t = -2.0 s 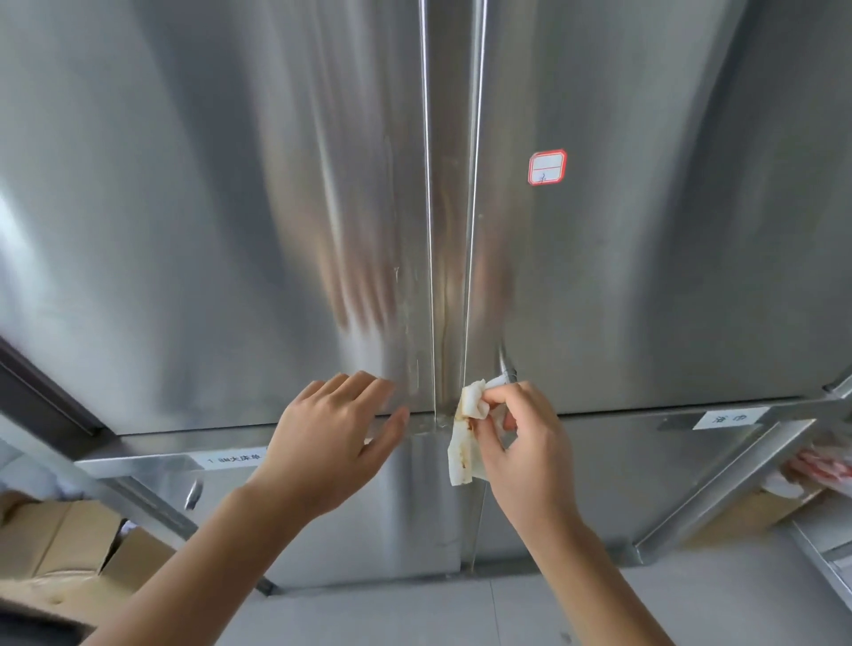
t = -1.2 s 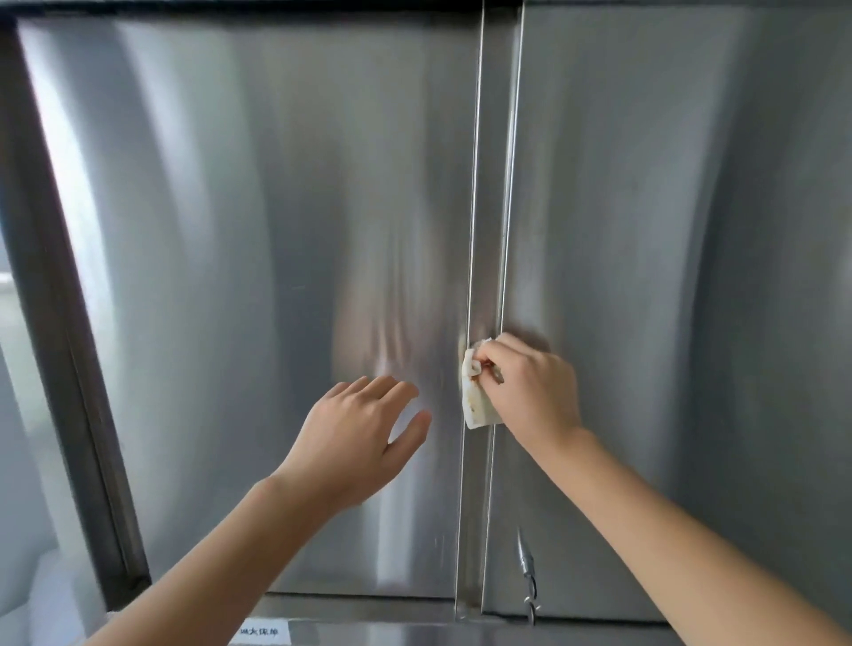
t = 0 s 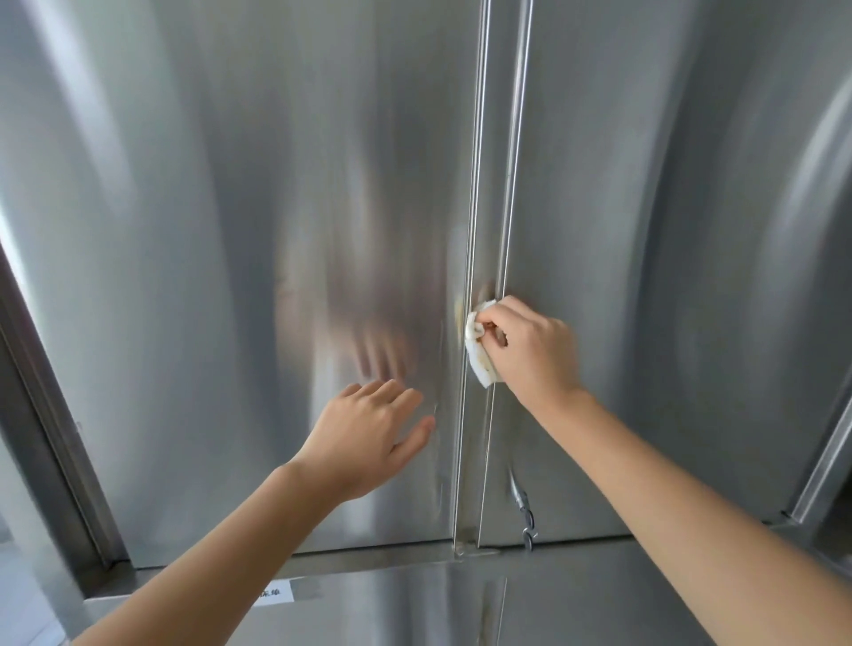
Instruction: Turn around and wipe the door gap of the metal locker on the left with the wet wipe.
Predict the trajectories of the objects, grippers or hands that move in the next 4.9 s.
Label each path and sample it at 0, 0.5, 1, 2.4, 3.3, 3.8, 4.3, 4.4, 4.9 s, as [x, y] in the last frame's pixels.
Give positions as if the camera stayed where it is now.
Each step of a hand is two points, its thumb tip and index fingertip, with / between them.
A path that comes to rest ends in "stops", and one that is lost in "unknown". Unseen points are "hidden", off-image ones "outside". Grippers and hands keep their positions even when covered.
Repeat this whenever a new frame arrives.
stained white wet wipe: [478, 346] [473, 428] [466, 502] [462, 493] [455, 556] [452, 558] [452, 602] [458, 613] [450, 576]
left hand: [427, 416]/[407, 413] [409, 434]/[390, 428] [410, 483]/[386, 476] [399, 540]/[378, 539] [414, 527]/[397, 522] [423, 568]/[407, 560] [436, 581]/[421, 578] [440, 581]/[425, 576] [426, 568]/[408, 566]
right hand: [494, 327]/[489, 330] [485, 406]/[486, 409] [482, 486]/[479, 485] [482, 477]/[476, 478] [473, 565]/[470, 557] [462, 560]/[460, 545] [477, 584]/[478, 581] [478, 594]/[481, 592] [461, 562]/[463, 543]

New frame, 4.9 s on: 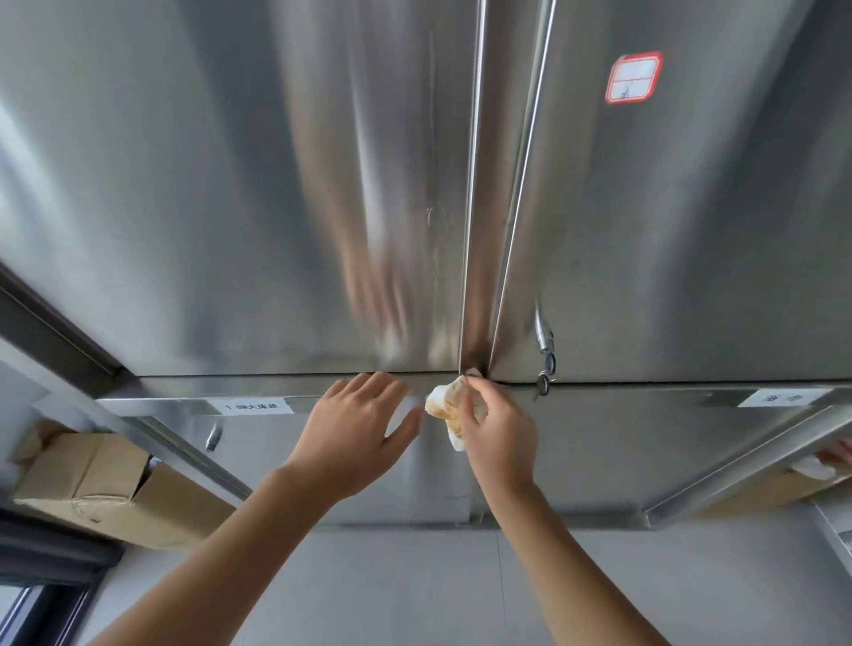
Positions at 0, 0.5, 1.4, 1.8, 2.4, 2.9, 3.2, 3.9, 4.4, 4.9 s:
stained white wet wipe: [450, 409] [449, 417] [471, 444] [458, 432] [452, 357] [486, 329] [496, 360] [540, 620] [516, 635] [489, 584]
left hand: [415, 407]/[400, 400] [410, 400]/[397, 395] [416, 412]/[405, 407] [412, 403]/[400, 396] [397, 298]/[384, 285] [403, 288]/[390, 281] [415, 348]/[401, 342] [486, 613]/[461, 587] outside/[463, 636] [464, 579]/[454, 571]
right hand: [464, 397]/[468, 379] [463, 423]/[464, 384] [495, 418]/[500, 429] [482, 401]/[488, 415] [483, 303]/[493, 327] [514, 248]/[527, 277] [527, 308]/[535, 331] [554, 572]/[567, 595] [529, 609]/[536, 625] [498, 571]/[501, 579]

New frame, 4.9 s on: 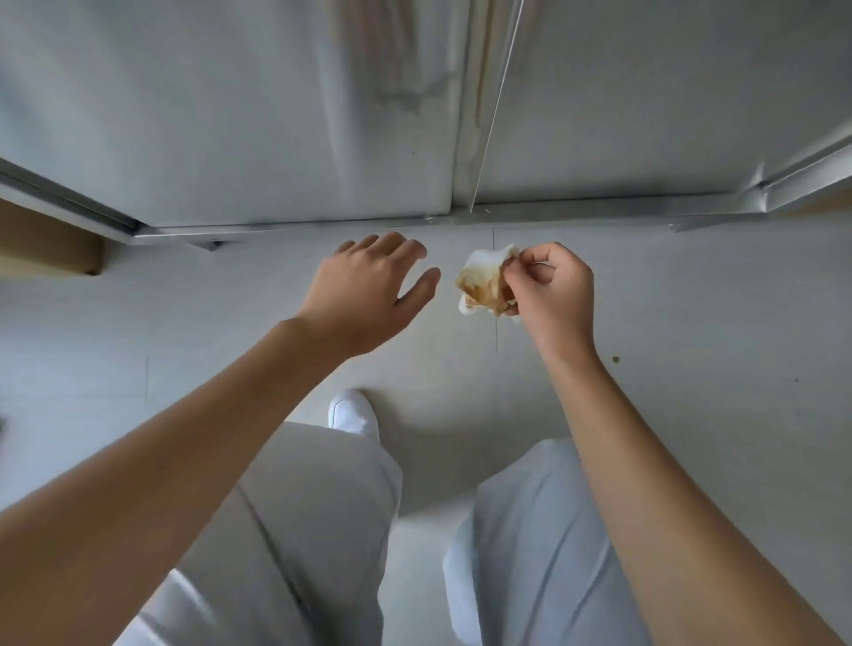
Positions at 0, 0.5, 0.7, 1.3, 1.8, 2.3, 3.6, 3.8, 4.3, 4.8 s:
stained white wet wipe: [486, 282] [461, 219] [447, 220] outside hidden hidden outside outside outside hidden
left hand: [432, 271]/[413, 264] [432, 208]/[413, 193] [409, 202]/[394, 190] outside unknown
right hand: [509, 258]/[514, 271] [483, 193]/[489, 211] [474, 175]/[480, 196] outside unknown

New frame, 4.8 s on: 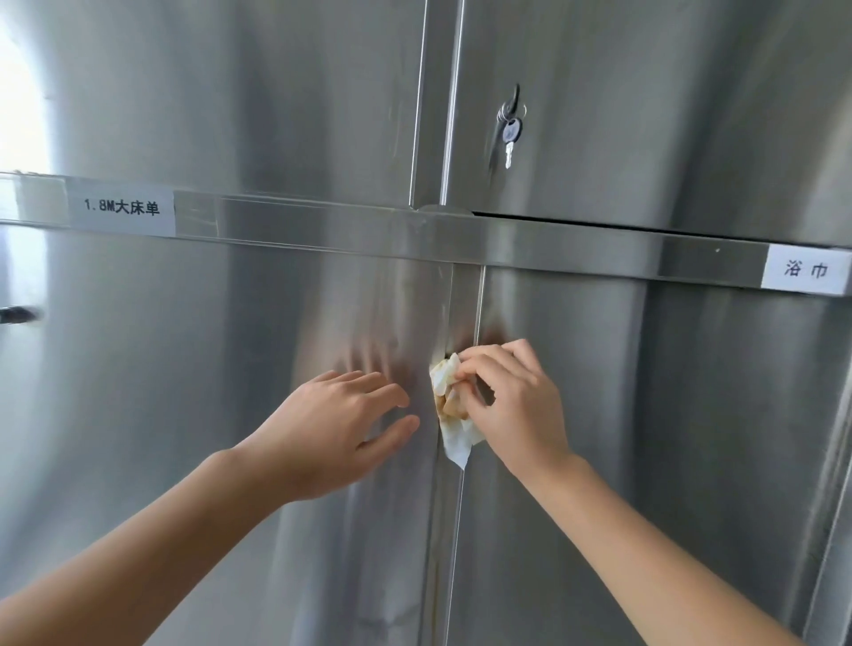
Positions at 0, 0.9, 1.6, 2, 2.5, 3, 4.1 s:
stained white wet wipe: [454, 409] [446, 440] [457, 335] [447, 481] [447, 463] outside outside
left hand: [416, 416]/[404, 413] [413, 404]/[396, 407] [396, 395]/[375, 385] [389, 529]/[365, 518] [391, 550]/[366, 538] outside outside
right hand: [467, 379]/[463, 380] [460, 387]/[459, 392] [473, 316]/[459, 310] [462, 459]/[449, 439] [463, 442]/[455, 427] [444, 636]/[441, 632] outside

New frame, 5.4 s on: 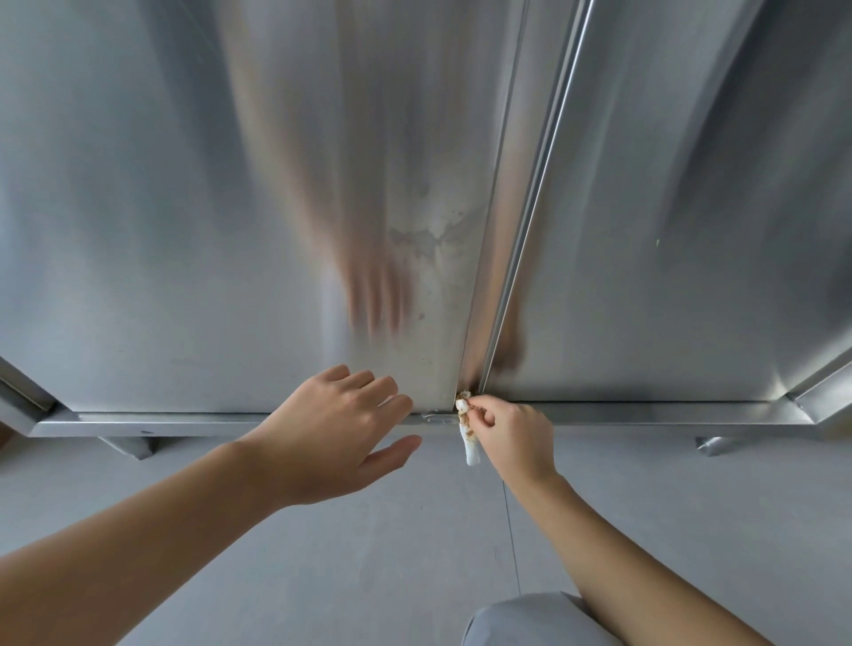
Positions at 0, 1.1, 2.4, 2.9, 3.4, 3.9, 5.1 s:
stained white wet wipe: [467, 426] [464, 431] [462, 387] [485, 271] outside outside [494, 299]
left hand: [419, 433]/[396, 412] [400, 451]/[378, 431] [402, 376]/[381, 363] [458, 283]/[417, 288] [474, 20]/[404, 66] [465, 21]/[404, 83] [419, 210]/[372, 222]
right hand: [478, 418]/[476, 417] [480, 430]/[488, 438] [476, 361]/[460, 363] [504, 231]/[485, 231] outside outside [503, 287]/[504, 281]

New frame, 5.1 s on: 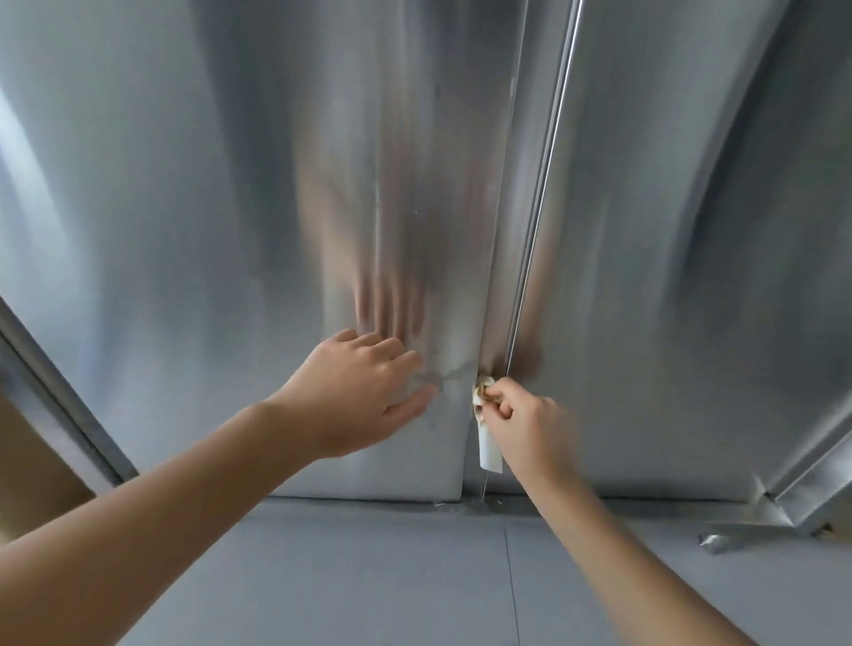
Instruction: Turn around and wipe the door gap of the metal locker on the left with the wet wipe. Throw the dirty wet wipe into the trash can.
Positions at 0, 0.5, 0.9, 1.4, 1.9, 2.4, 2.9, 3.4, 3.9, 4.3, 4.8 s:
stained white wet wipe: [486, 420] [501, 498] hidden hidden hidden hidden hidden hidden hidden hidden hidden
left hand: [429, 384]/[401, 379] [398, 421]/[365, 443] unknown
right hand: [492, 410]/[493, 407] [511, 475]/[517, 471] unknown

